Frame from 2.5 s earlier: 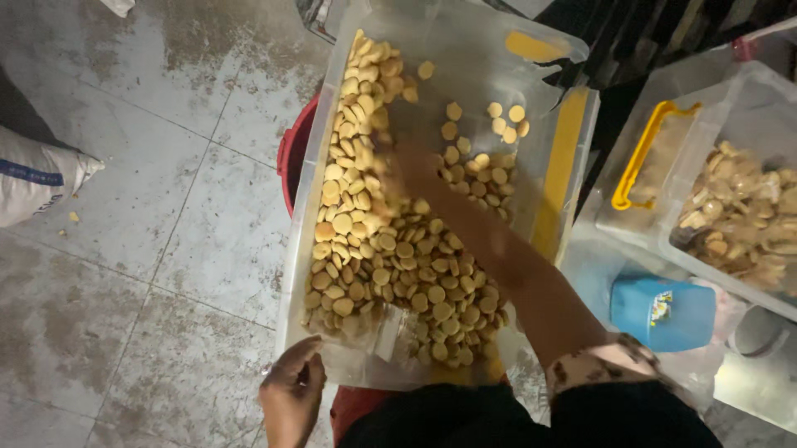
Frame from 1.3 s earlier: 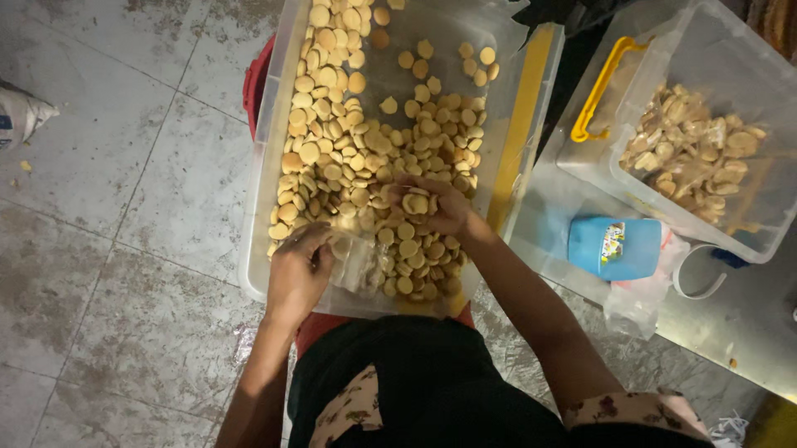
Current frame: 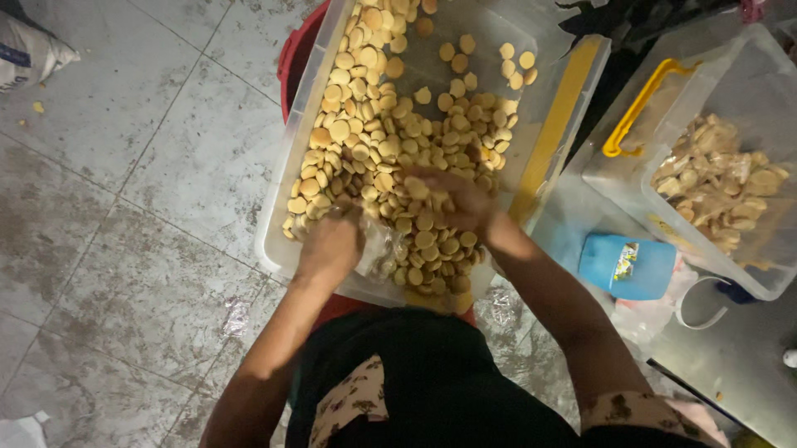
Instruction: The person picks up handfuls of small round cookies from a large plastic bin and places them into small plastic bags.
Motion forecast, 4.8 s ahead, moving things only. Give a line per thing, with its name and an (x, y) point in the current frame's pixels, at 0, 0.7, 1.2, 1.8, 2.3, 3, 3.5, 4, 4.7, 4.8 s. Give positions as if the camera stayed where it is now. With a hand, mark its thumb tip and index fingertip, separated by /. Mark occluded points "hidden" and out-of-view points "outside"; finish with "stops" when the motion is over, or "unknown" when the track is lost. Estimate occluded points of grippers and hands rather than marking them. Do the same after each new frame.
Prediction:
small clear plastic bag: (355, 224) (396, 225) (373, 235) (363, 226) (370, 227) (361, 231) (355, 230) (392, 232) (424, 243) (418, 236)
handful of round cookies: (426, 193) (415, 229) hidden hidden hidden hidden hidden hidden hidden hidden
handful of round cookies: hidden hidden (397, 124) (443, 171) (445, 193) (448, 187) (414, 172) (431, 236) hidden hidden
left hand: (357, 231)/(359, 222) (392, 236)/(409, 209) (367, 252)/(372, 220) (354, 244)/(361, 214) (359, 245)/(364, 216) (350, 249)/(358, 220) (350, 243)/(358, 214) (387, 236)/(398, 205) (411, 243)/(427, 214) (411, 245)/(425, 220)
right hand: (415, 209)/(410, 180) (427, 232)/(411, 221) (390, 118)/(388, 101) (454, 149)/(433, 140) (448, 196)/(426, 185) (445, 187)/(443, 174) (402, 159)/(409, 147) (434, 212)/(405, 211) (572, 237)/(558, 215) (635, 242)/(637, 227)

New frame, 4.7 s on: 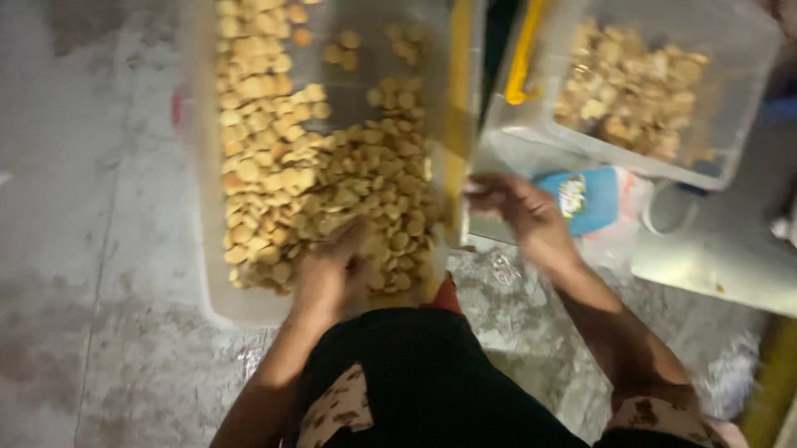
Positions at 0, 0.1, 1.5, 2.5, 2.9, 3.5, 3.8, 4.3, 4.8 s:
small clear plastic bag: (364, 251) (355, 246) (407, 244) (433, 255) (422, 243) (593, 80) (593, 73) hidden hidden
small clear plastic bag: hidden hidden hidden hidden hidden hidden (328, 259) (358, 287) (345, 291)
small printed paper label: hidden hidden (581, 198) (444, 229) hidden hidden hidden hidden hidden
left hand: (352, 255)/(357, 223) (351, 257)/(357, 229) (414, 251)/(411, 225) (441, 247)/(451, 219) (419, 229)/(432, 214) (334, 272)/(325, 268) (329, 271)/(323, 270) (386, 311)/(377, 290) (339, 281)/(344, 281)
right hand: (495, 201)/(478, 182) (569, 182)/(568, 166) (596, 193)/(592, 190) (436, 243)/(441, 240) (434, 237)/(427, 229) (611, 82)/(608, 76) (584, 83)/(598, 60) (351, 256)/(346, 258) (350, 282)/(344, 273)

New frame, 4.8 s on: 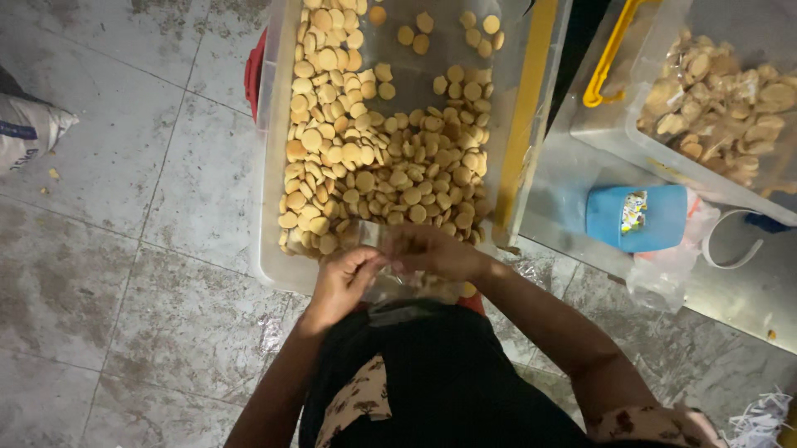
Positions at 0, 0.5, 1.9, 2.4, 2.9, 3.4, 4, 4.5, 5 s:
small clear plastic bag: (385, 273) (329, 241) (352, 235) (368, 232) (400, 213) (358, 225) (340, 209) (349, 212) (368, 203)
handful of round cookies: hidden (380, 171) (420, 168) (432, 194) (415, 217) hidden hidden hidden hidden
handful of round cookies: hidden hidden hidden hidden hidden (352, 135) (409, 148) (418, 163) (430, 186)
left hand: (379, 262)/(384, 263) (311, 237)/(315, 233) (344, 239)/(351, 219) (354, 236)/(358, 232) (397, 216)/(403, 192) (348, 247)/(351, 217) (331, 236)/(332, 204) (336, 232)/(342, 196) (354, 221)/(362, 193)
right hand: (394, 265)/(387, 255) (380, 178)/(382, 174) (418, 144)/(399, 150) (431, 164)/(406, 186) (420, 225)/(409, 211) (354, 126)/(352, 108) (414, 124)/(393, 120) (426, 137)/(401, 146) (431, 163)/(408, 175)

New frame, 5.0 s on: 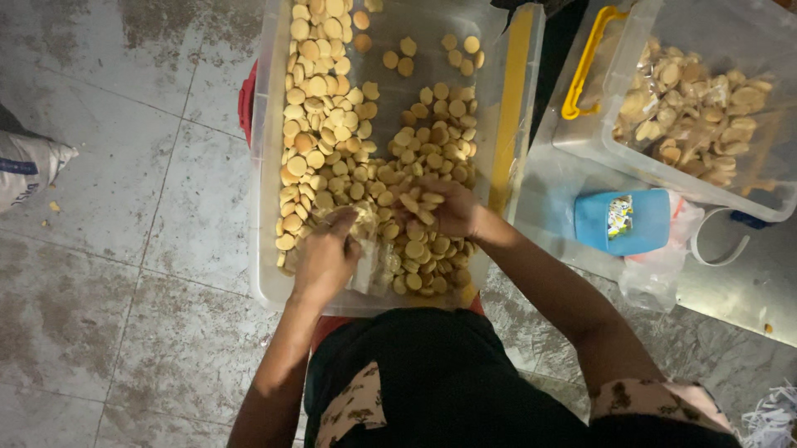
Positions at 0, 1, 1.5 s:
small clear plastic bag: (361, 224) (371, 223) (405, 235)
handful of round cookies: (421, 204) (428, 226) (419, 237)
left hand: (349, 242)/(355, 214) (363, 245)/(369, 214) (395, 244)/(406, 218)
right hand: (421, 182)/(399, 194) (427, 208)/(402, 211) (426, 252)/(419, 245)

